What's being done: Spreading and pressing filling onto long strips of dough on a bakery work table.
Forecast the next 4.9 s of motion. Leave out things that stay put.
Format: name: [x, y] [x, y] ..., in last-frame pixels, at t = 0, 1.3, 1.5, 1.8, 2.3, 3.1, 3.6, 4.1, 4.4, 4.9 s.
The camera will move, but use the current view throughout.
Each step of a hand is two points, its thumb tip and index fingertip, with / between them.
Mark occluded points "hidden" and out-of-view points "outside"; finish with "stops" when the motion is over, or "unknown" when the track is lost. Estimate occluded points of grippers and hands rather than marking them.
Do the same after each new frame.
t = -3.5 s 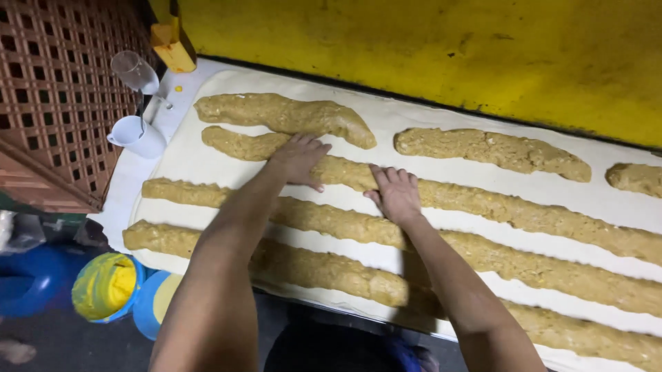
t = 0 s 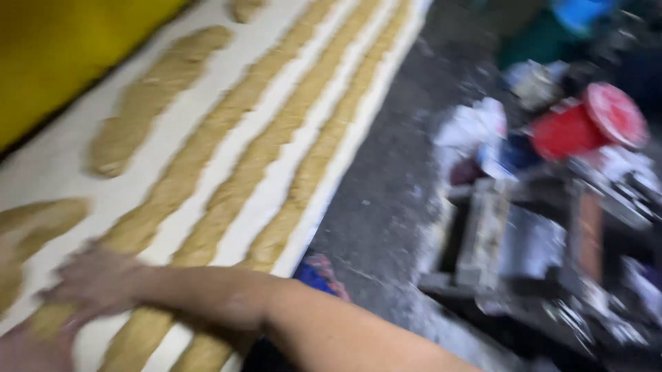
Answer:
long strip of tan filling: [202, 145] [54, 331] [74, 312] [56, 333] [55, 338] [51, 329] [92, 284] [151, 201] [169, 172] [190, 154]
left hand: [86, 350]/[36, 316] outside outside outside outside outside outside [110, 301]/[48, 282] [147, 270]/[72, 241] [99, 280]/[20, 264]
right hand: [60, 336]/[35, 296] outside outside outside outside outside [58, 367]/outside [108, 295]/[78, 261] [155, 241]/[129, 208] [179, 213]/[160, 182]

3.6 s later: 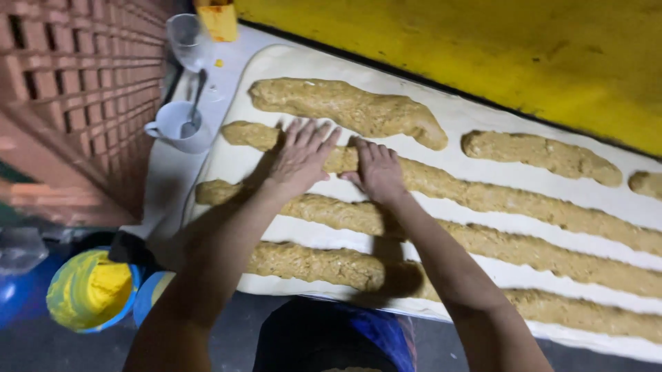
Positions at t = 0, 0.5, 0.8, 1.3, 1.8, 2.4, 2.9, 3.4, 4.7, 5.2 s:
long strip of tan filling: [455, 190] [508, 199] [526, 200] [523, 201] [517, 199] stops
thick log of tan filling: [350, 106] [350, 106] [350, 106] [350, 106] [328, 105] [332, 106] [343, 107] [332, 103] [323, 104] [317, 97]
left hand: [330, 178]/[339, 131] [386, 188]/[396, 149] [418, 203]/[431, 151] [419, 181]/[423, 135] [376, 130]/[372, 89] [408, 143]/[414, 95] [433, 152]/[445, 107] [399, 145]/[401, 94] [313, 118]/[301, 84] [277, 99]/[284, 73]
right hand: [345, 177]/[358, 137] [388, 184]/[404, 156] [429, 196]/[445, 169] [453, 204]/[467, 180] [398, 135]/[419, 93] [420, 150]/[437, 119] [446, 156]/[461, 122] [423, 156]/[441, 105] [315, 126]/[314, 77] [296, 112]/[296, 77]

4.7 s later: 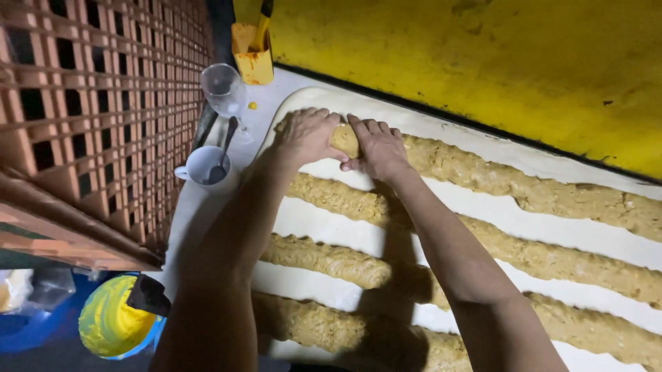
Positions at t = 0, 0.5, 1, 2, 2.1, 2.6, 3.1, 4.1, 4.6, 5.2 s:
thick log of tan filling: [357, 143] [350, 135] [377, 143] [386, 137] [389, 137] [387, 144] [408, 153] [384, 143] stops
left hand: [345, 160]/[334, 124] [308, 138]/[318, 112] [304, 129]/[306, 100] [391, 167]/[393, 121] [392, 161]/[392, 128] [426, 175]/[426, 138] [465, 198]/[472, 156] [502, 199]/[494, 162] [563, 249]/[562, 187] [567, 218]/[558, 162]
right hand: [347, 168]/[349, 117] [327, 153]/[330, 116] [313, 137]/[321, 108] [404, 162]/[415, 128] [409, 161]/[414, 135] [436, 184]/[455, 142] [485, 215]/[503, 163] unknown

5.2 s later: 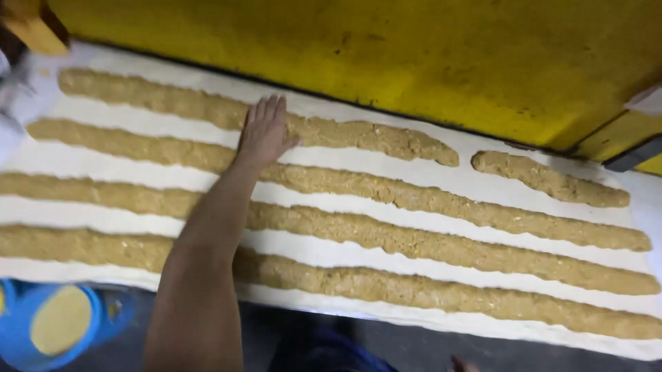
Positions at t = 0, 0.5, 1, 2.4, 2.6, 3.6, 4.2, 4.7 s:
left hand: [303, 142]/[286, 97] [305, 148]/[295, 118] [325, 151]/[319, 112] [418, 173]/[419, 130] [425, 161]/[415, 139] [469, 173]/[460, 144] [354, 149]/[342, 117] [295, 133]/[292, 112]
right hand: [458, 344]/[460, 346] [394, 226]/[393, 222] [346, 159]/[349, 116] [422, 177]/[433, 143] [435, 172]/[438, 143] [466, 172]/[474, 147] [369, 145]/[380, 116] [343, 178]/[347, 150]

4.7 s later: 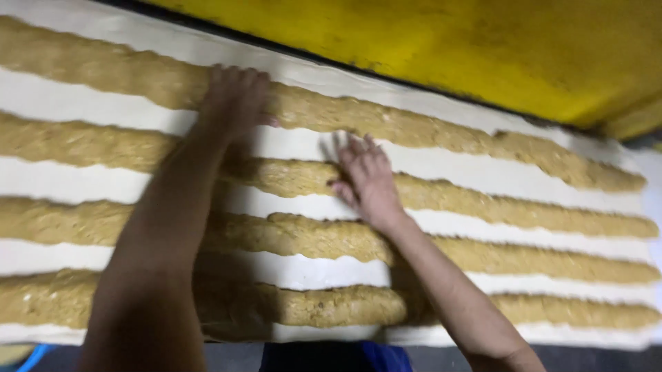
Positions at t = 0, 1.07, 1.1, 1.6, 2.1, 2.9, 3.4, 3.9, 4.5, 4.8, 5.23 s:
tapered log of tan filling: [567, 163] [567, 163] [567, 163] [567, 163] [565, 166] [579, 164] [567, 162] [549, 156] [537, 152] [548, 152] [542, 154]
left hand: [268, 109]/[263, 79] [481, 320]/[488, 284] [482, 319]/[485, 284] [501, 321]/[500, 282] [561, 182]/[582, 134] [527, 161]/[512, 139] [567, 181]/[570, 128] [576, 186]/[580, 151] [597, 179]/[591, 153] [612, 190]/[629, 149] [622, 190]/[637, 147]

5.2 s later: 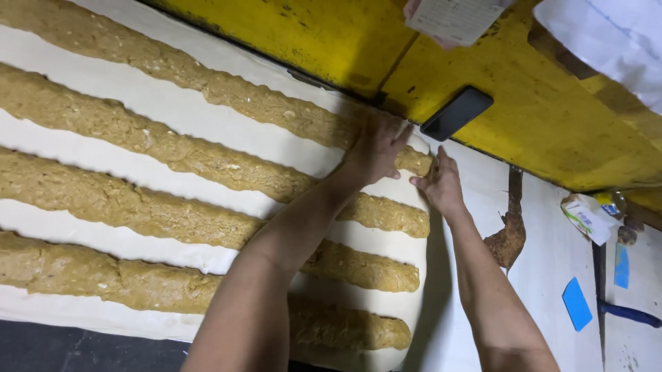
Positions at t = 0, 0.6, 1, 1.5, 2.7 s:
left hand: [401, 177]/[410, 125] [418, 172]/[423, 142] [407, 173]/[418, 137] [361, 164]/[359, 113] [233, 109]/[222, 73]
right hand: [408, 178]/[434, 145] [432, 163]/[444, 159] [421, 153]/[429, 149] [423, 168]/[443, 153] outside

